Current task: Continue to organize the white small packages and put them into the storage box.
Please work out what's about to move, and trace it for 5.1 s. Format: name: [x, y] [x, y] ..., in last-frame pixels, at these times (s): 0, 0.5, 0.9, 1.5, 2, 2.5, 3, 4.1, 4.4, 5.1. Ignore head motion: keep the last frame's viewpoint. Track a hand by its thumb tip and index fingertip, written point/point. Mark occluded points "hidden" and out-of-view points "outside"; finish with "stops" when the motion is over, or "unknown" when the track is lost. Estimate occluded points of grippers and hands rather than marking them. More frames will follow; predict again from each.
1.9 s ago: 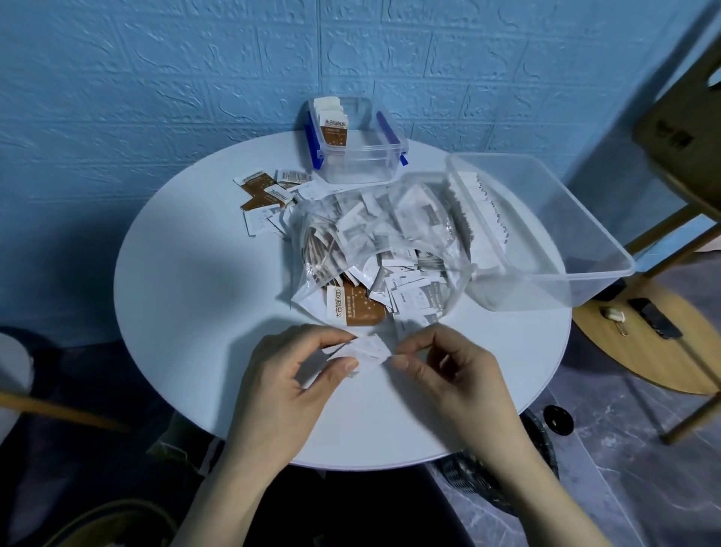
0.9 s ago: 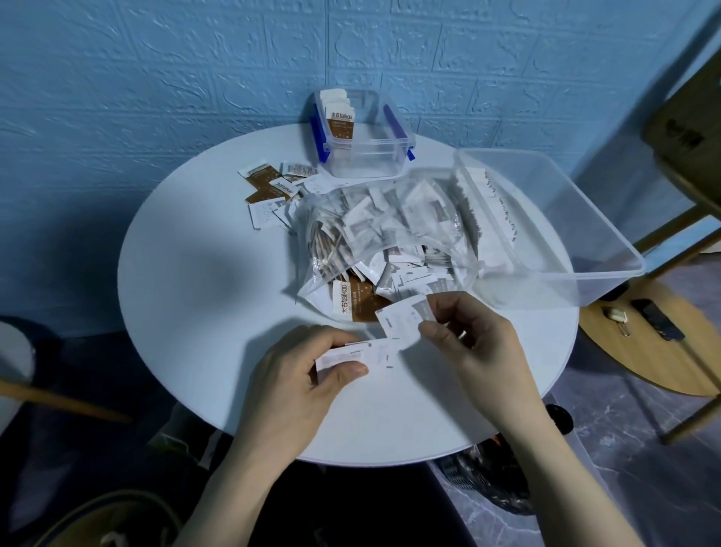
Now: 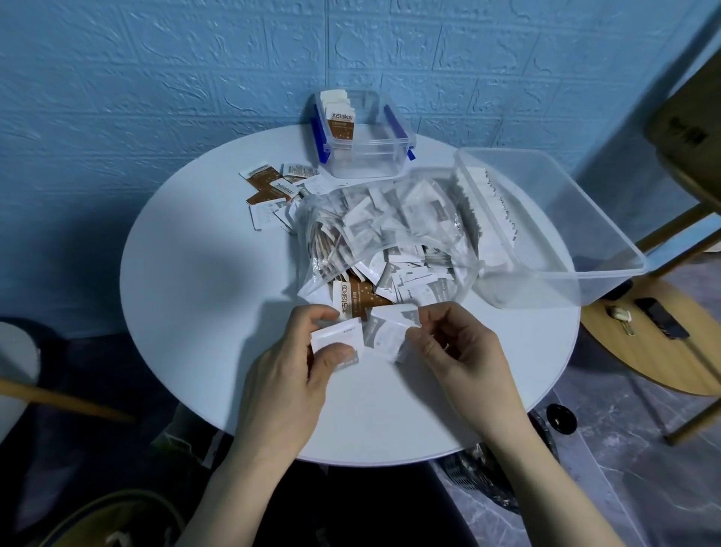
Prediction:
stack of white packets: [338, 341] [353, 346] [341, 336] [349, 346] [356, 354] [363, 358] stops
small white packet: [393, 327] [398, 323] [394, 324] [386, 321] [389, 322] [392, 319] [379, 332] hidden hidden hidden
small white packet: hidden hidden hidden hidden hidden hidden hidden [438, 301] [407, 329] hidden
left hand: [345, 341]/[336, 317] [355, 352]/[342, 337] [328, 330]/[334, 327] [343, 349]/[339, 312] [356, 355]/[345, 335] [363, 369]/[350, 347] [367, 374]/[355, 317] [367, 366]/[358, 335] [365, 370]/[360, 339] [367, 373]/[355, 340]
right hand: [407, 328]/[416, 334] [418, 324]/[424, 326] [415, 324]/[423, 329] [397, 331]/[412, 338] [409, 331]/[417, 338] [410, 332]/[414, 323] [391, 326]/[382, 316] [422, 306]/[441, 315] [401, 344]/[430, 354] [397, 327]/[402, 342]

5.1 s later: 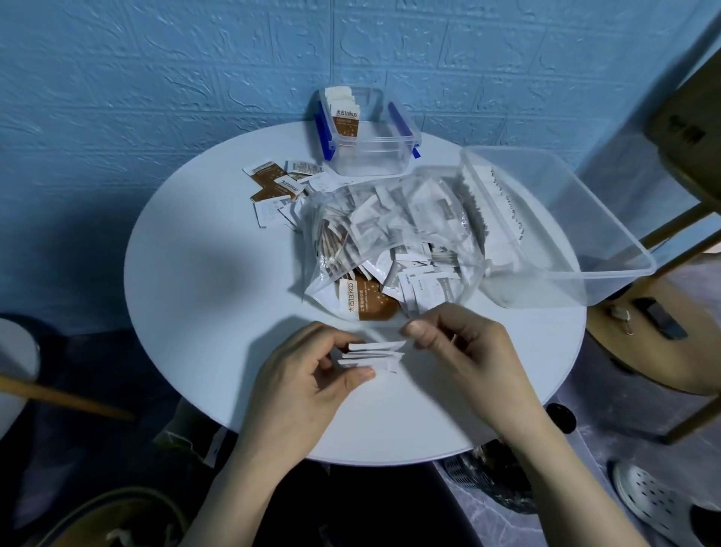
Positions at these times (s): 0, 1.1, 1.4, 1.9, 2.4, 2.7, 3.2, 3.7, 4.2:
stack of white packets: [374, 355] [374, 357] [376, 354] [376, 352] [385, 350] [384, 346] [481, 316] [557, 247] [513, 245]
small white packet: hidden [431, 295] [412, 303] hidden hidden hidden hidden hidden hidden
left hand: [376, 372]/[363, 339] [376, 373]/[369, 340] [378, 377]/[368, 322] [379, 368]/[367, 332] [382, 371]/[379, 327] [378, 368]/[375, 339] [476, 337]/[465, 305] [529, 318]/[533, 249] [506, 308]/[519, 256]
right hand: [406, 326]/[410, 342] [433, 290]/[452, 300] [408, 325]/[432, 332] [411, 344]/[392, 334] [385, 368]/[388, 343] [387, 358]/[400, 349] [483, 336]/[477, 313] [547, 260]/[552, 245] [506, 265]/[500, 239]

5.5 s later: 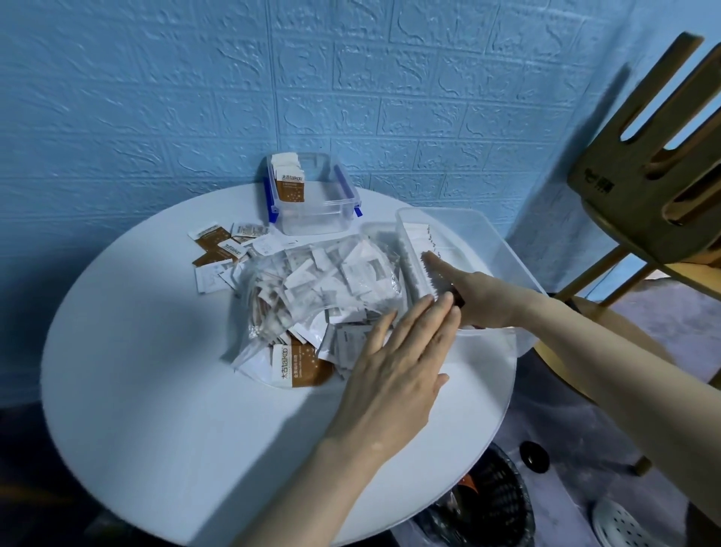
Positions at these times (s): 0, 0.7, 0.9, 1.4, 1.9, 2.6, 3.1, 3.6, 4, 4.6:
stack of white packets: hidden hidden hidden hidden [364, 347] [356, 360] [299, 396] [287, 401] stops
small white packet: hidden hidden hidden hidden hidden hidden hidden [382, 356] [379, 346] [319, 412]
left hand: [440, 377]/[447, 309] [318, 426]/[317, 409] [314, 425]/[320, 413] [315, 430]/[320, 415] [308, 425]/[316, 408] [307, 422]/[313, 404] [292, 412]/[297, 410] [285, 421]/[288, 384] [285, 417]/[288, 375] [290, 426]/[288, 403]
right hand: [439, 318]/[424, 248] [351, 372]/[356, 332] [356, 361]/[360, 319] [326, 366]/[350, 337] [352, 362]/[376, 339] [370, 358]/[370, 350] [317, 425]/[310, 412] [353, 372]/[369, 323] [363, 358]/[395, 369] [332, 402]/[348, 415]

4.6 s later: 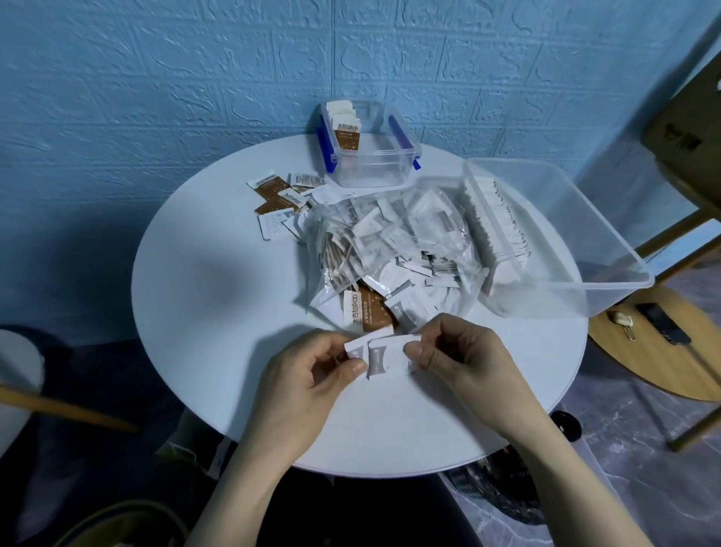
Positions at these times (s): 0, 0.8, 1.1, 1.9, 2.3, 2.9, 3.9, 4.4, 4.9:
stack of white packets: [363, 346] [373, 356] [374, 358] [379, 360] [379, 362] [378, 360] [378, 364] [378, 363] [385, 359]
small white packet: hidden hidden hidden hidden [425, 312] [410, 333] hidden hidden hidden
small white packet: hidden hidden hidden hidden hidden hidden [406, 298] [405, 322] hidden
left hand: [368, 364]/[363, 343] [372, 368]/[367, 341] [370, 370]/[364, 337] [374, 375]/[366, 349] [375, 374]/[367, 346] [376, 374]/[365, 346] [376, 381]/[374, 354] [371, 379]/[374, 343] [374, 378]/[371, 353]
right hand: [406, 346]/[421, 358] [399, 320]/[423, 270] [413, 309]/[427, 289] [411, 345]/[407, 354] [393, 326]/[429, 302] [427, 329]/[424, 326] [409, 309]/[429, 302] [418, 322]/[416, 314] [400, 367]/[401, 347]

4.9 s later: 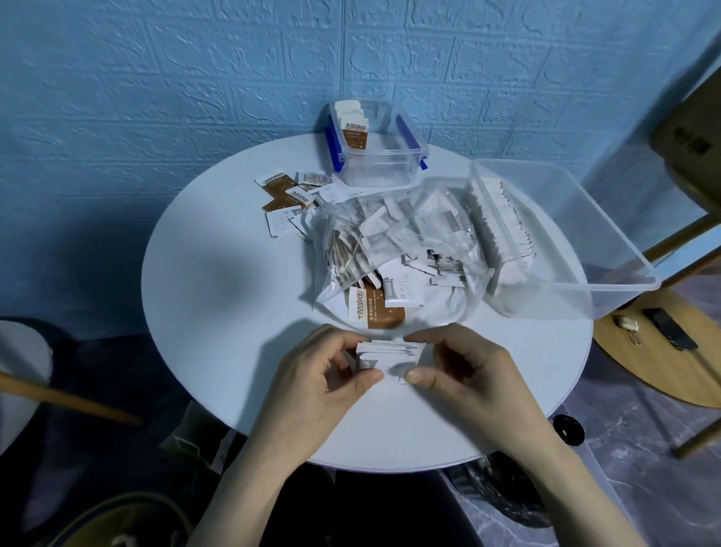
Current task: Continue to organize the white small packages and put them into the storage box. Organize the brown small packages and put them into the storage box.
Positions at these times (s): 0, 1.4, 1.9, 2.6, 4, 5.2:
stack of white packets: [390, 355] [594, 267] [530, 268] [527, 266] hidden hidden
left hand: [378, 375]/[376, 349] [529, 325]/[513, 280] [513, 336]/[504, 287] [510, 339]/[503, 310] [505, 351]/[503, 322] [333, 287]/[340, 237]
right hand: [404, 364]/[405, 344] [597, 284]/[586, 266] [526, 279]/[531, 272] [520, 284]/[520, 235] [517, 278]/[514, 262] [375, 280]/[354, 264]

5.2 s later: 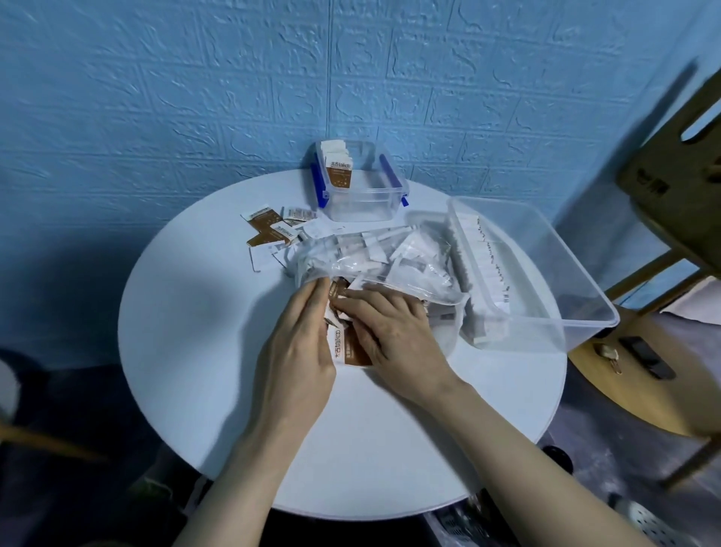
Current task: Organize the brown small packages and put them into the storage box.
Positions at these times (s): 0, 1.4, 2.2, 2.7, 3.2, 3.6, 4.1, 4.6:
stack of white packets: hidden hidden [341, 414] [313, 382] [316, 380] [332, 393] [357, 413] [350, 422]
small white packet: hidden hidden hidden [357, 403] [364, 400] [376, 406] hidden hidden
left hand: [313, 324]/[321, 275] [325, 381]/[334, 364] [356, 441]/[316, 385] [312, 389]/[311, 386] [308, 379]/[312, 388] [323, 396]/[314, 407] [349, 420]/[324, 422] [344, 423]/[343, 411]
right hand: [354, 317]/[335, 300] [358, 406]/[378, 331] [397, 425]/[423, 371] [360, 430]/[375, 382] [346, 424]/[383, 395] [389, 400]/[374, 388] [379, 432]/[394, 443] [361, 368]/[380, 311]

